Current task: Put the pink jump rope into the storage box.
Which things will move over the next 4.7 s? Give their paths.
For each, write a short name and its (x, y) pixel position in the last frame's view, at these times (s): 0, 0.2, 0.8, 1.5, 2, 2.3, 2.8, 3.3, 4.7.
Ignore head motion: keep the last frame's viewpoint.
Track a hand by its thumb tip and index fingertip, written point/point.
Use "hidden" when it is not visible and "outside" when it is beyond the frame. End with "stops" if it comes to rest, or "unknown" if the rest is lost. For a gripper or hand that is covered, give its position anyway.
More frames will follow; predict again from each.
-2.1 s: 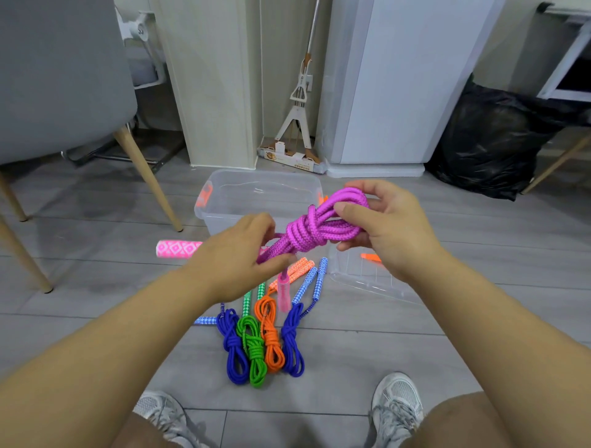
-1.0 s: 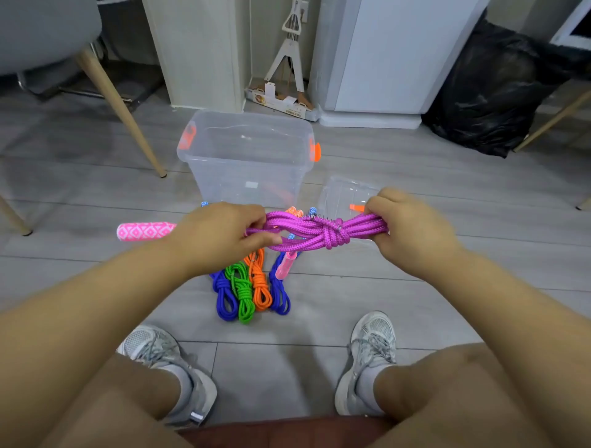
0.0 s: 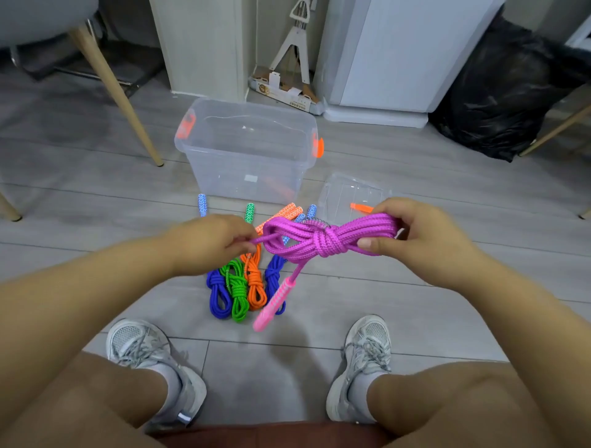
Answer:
pink jump rope: (326, 239) (326, 237) (312, 178) (323, 150) (335, 165) (325, 174) (302, 177) (277, 150) (287, 154)
left hand: (255, 246)/(252, 247) (265, 251)/(272, 238) (311, 214)/(307, 188) (312, 213)/(304, 166) (278, 199)/(286, 194) (300, 186)/(302, 149) (319, 181)/(315, 162) (291, 147)/(287, 143) (296, 143)/(297, 147)
right hand: (355, 243)/(363, 233) (339, 227)/(350, 216) (343, 163)/(346, 124) (334, 119)/(344, 116) (347, 125)/(354, 126) (335, 137)/(341, 144) (313, 143)/(299, 156) (291, 232)/(290, 212) (251, 199)/(297, 137)

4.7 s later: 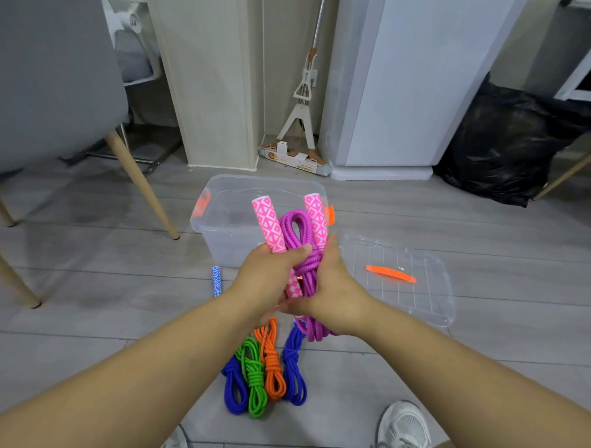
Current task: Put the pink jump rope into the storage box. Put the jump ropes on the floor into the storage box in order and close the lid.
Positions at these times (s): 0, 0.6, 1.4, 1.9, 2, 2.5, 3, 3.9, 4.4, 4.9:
pink jump rope: (302, 261) (302, 265) (276, 210) (270, 228) (267, 228) (235, 231) (228, 255) stops
clear storage box with orange latches: (260, 219) (260, 219) (267, 218) (265, 228) stops
left hand: (310, 247)/(311, 249) (272, 250)/(276, 266) (217, 220)/(212, 221) (206, 233)/(194, 248) (204, 226)/(199, 228) (191, 216)/(189, 212) (191, 212)/(191, 214) (189, 216)/(188, 211) (192, 278)/(195, 277) (197, 353)/(197, 345)
right hand: (267, 313)/(309, 231) (304, 299)/(309, 240) (274, 223)/(276, 192) (268, 238)/(271, 223) (264, 239)/(268, 224) (225, 236)/(236, 227) (217, 253)/(239, 248) (226, 242)/(231, 239) (251, 255)/(253, 256) (231, 357)/(239, 339)

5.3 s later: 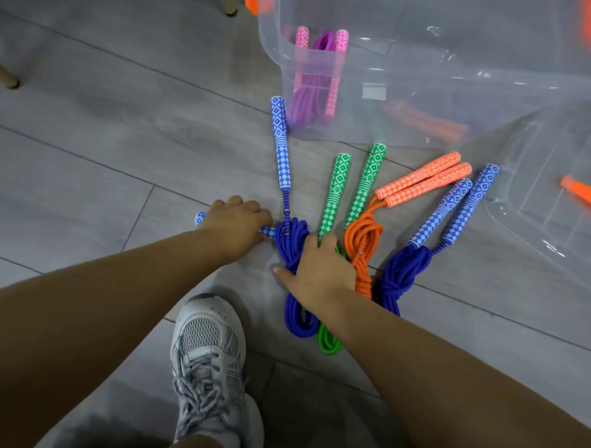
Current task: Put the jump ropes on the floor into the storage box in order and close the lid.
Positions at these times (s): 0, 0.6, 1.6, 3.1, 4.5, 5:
blue jump rope: (295, 263) (286, 253) (263, 244) (227, 247) outside (388, 66)
left hand: (268, 230)/(271, 212) (242, 229)/(244, 218) (255, 201)/(233, 195) (209, 254)/(212, 215) outside outside
right hand: (275, 264)/(311, 237) (280, 246)/(303, 250) (271, 284)/(283, 224) (252, 257)/(237, 210) (423, 3)/outside (375, 76)/(404, 65)

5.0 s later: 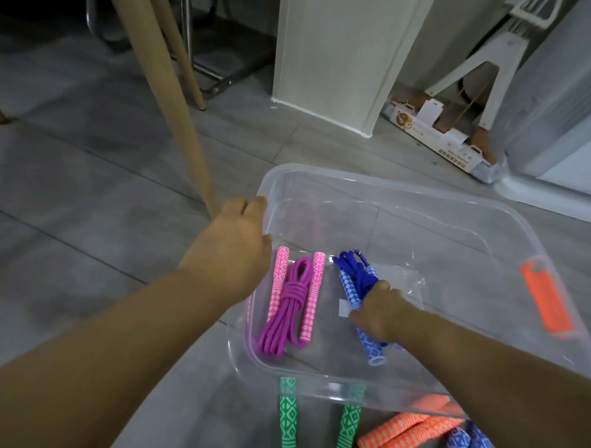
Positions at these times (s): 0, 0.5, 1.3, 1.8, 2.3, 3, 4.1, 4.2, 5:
blue jump rope: (363, 296) (326, 300) (332, 301) stops
green jump rope: (319, 423) (319, 423) (319, 423) (319, 423) outside outside outside outside outside
left hand: (269, 225)/(265, 189) (261, 225)/(257, 191) (308, 341)/(279, 293) outside outside outside outside outside outside
right hand: (351, 311)/(378, 296) (311, 325)/(330, 305) (404, 361)/(401, 330) outside outside outside outside outside outside

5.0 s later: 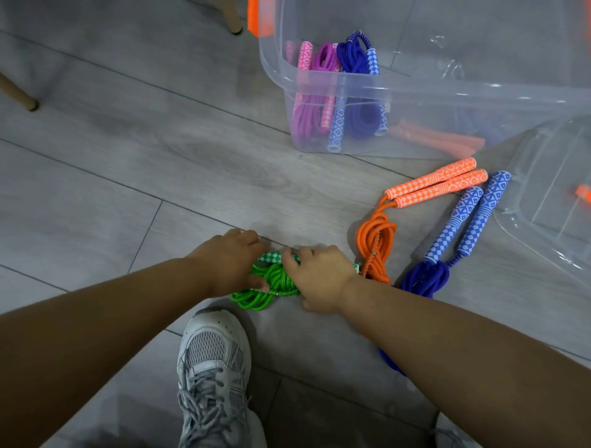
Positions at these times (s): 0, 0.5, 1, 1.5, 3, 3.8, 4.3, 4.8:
green jump rope: (279, 280) (313, 258) outside (452, 7) (413, 87) stops
orange jump rope: (376, 254) (376, 254) (376, 254) (376, 254) (376, 254) (376, 254) (347, 263) (349, 260)
left hand: (272, 283)/(276, 238) (256, 240)/(260, 212) (337, 2)/outside outside outside (378, 280)/(391, 256) (321, 261)/(341, 260) (309, 282)/(322, 252)
right hand: (301, 287)/(284, 241) (346, 256)/(333, 227) (578, 18)/outside (454, 38)/(475, 10) (527, 26)/(519, 15) (435, 240)/(433, 221) (433, 203)/(425, 189) (377, 221)/(375, 200)

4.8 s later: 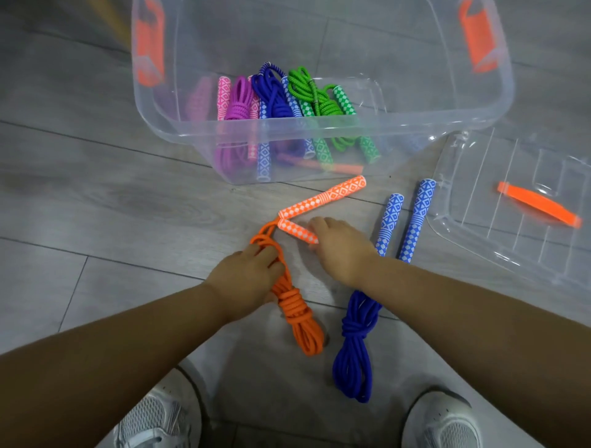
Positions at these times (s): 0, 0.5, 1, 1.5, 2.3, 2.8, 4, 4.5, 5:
orange jump rope: (288, 291) (283, 281) (293, 280) (291, 300) (290, 267) (285, 298) outside outside (355, 7)
left hand: (253, 319)/(264, 285) (261, 230)/(284, 216) (242, 241)/(239, 244) (232, 267)/(234, 264) (256, 260)/(247, 260) (237, 275)/(237, 261) outside outside (280, 1)/outside
right hand: (313, 246)/(311, 224) (292, 310)/(291, 259) (313, 309)/(314, 265) (330, 328)/(332, 289) (302, 297)/(306, 249) (322, 290)/(302, 242) (380, 84)/(392, 48) unknown

